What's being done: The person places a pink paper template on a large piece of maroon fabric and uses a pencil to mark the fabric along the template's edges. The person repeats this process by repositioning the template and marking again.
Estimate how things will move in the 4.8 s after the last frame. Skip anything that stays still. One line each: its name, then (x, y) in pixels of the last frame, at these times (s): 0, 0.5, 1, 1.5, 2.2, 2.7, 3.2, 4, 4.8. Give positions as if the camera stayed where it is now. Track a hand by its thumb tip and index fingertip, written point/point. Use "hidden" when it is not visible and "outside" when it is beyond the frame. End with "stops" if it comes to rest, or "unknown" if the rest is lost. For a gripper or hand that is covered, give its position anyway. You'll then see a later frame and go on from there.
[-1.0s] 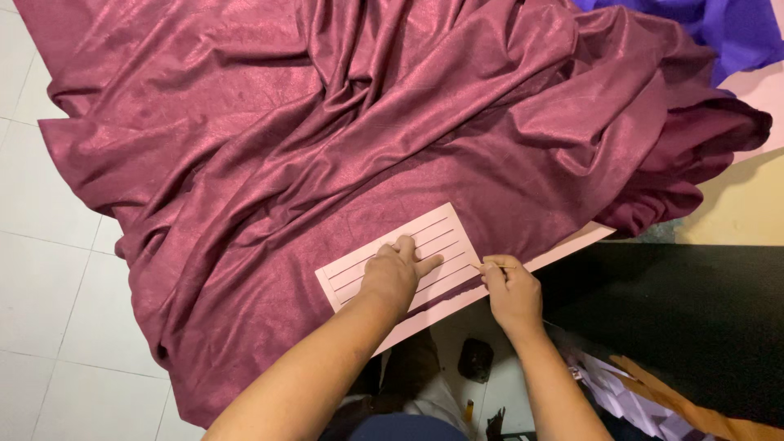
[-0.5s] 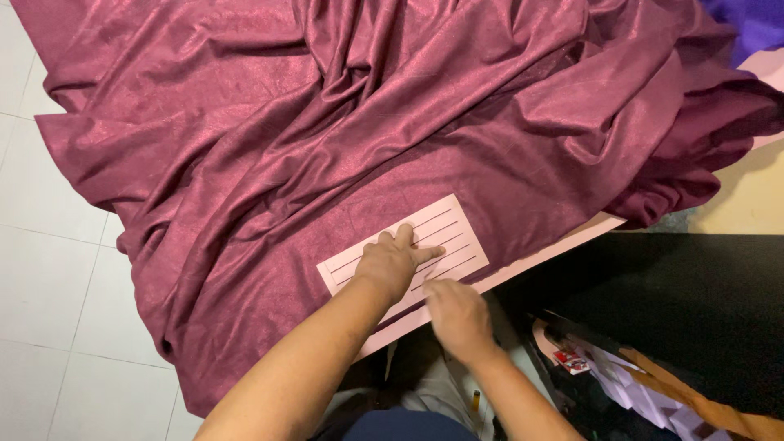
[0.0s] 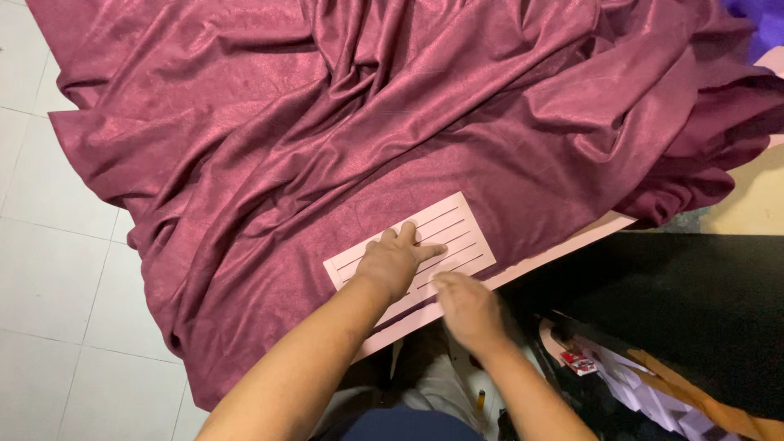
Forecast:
small pencil: (446, 279) (419, 290) (380, 333) (375, 333) (441, 300) hidden hidden hidden hidden
left hand: (404, 275)/(446, 247) (398, 292)/(433, 258) (376, 319)/(431, 256) (376, 317)/(431, 255) (386, 312)/(430, 258) (396, 295)/(435, 255) (398, 294)/(452, 254) (394, 296)/(429, 270) (393, 302)/(431, 269)
right hand: (440, 285)/(437, 281) (426, 305)/(422, 296) (391, 341)/(384, 333) (384, 349)/(376, 339) (442, 306)/(438, 297) (463, 290)/(460, 281) (464, 291)/(461, 283) (404, 329)/(401, 320) (380, 350)/(367, 340)

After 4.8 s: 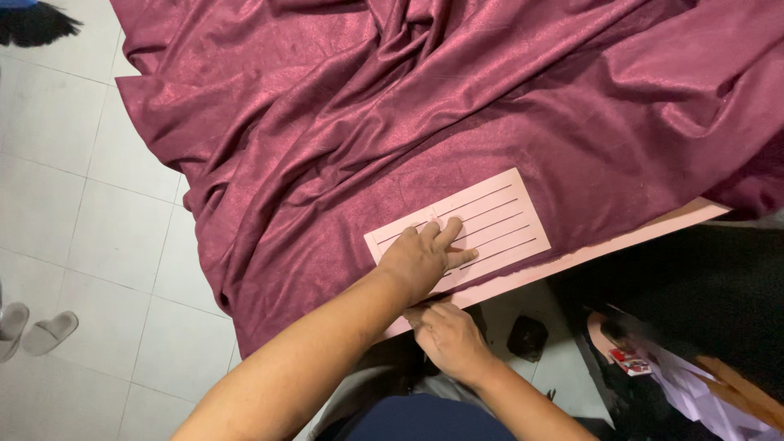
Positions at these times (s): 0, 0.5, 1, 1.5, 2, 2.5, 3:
small pencil: hidden (533, 263) (564, 257) (560, 253) (545, 224) (543, 216) (535, 206)
left hand: (436, 281)/(478, 250) (455, 271)/(478, 252) (449, 277)/(528, 234) (462, 276)/(521, 237) (465, 283)/(520, 242) (463, 286)/(522, 241) (463, 291)/(520, 241)
right hand: (419, 329)/(406, 317) (534, 271)/(529, 261) (566, 262)/(565, 253) (560, 252)/(557, 244) (551, 226)/(545, 218) (547, 218)/(540, 210) (544, 217)/(536, 207)

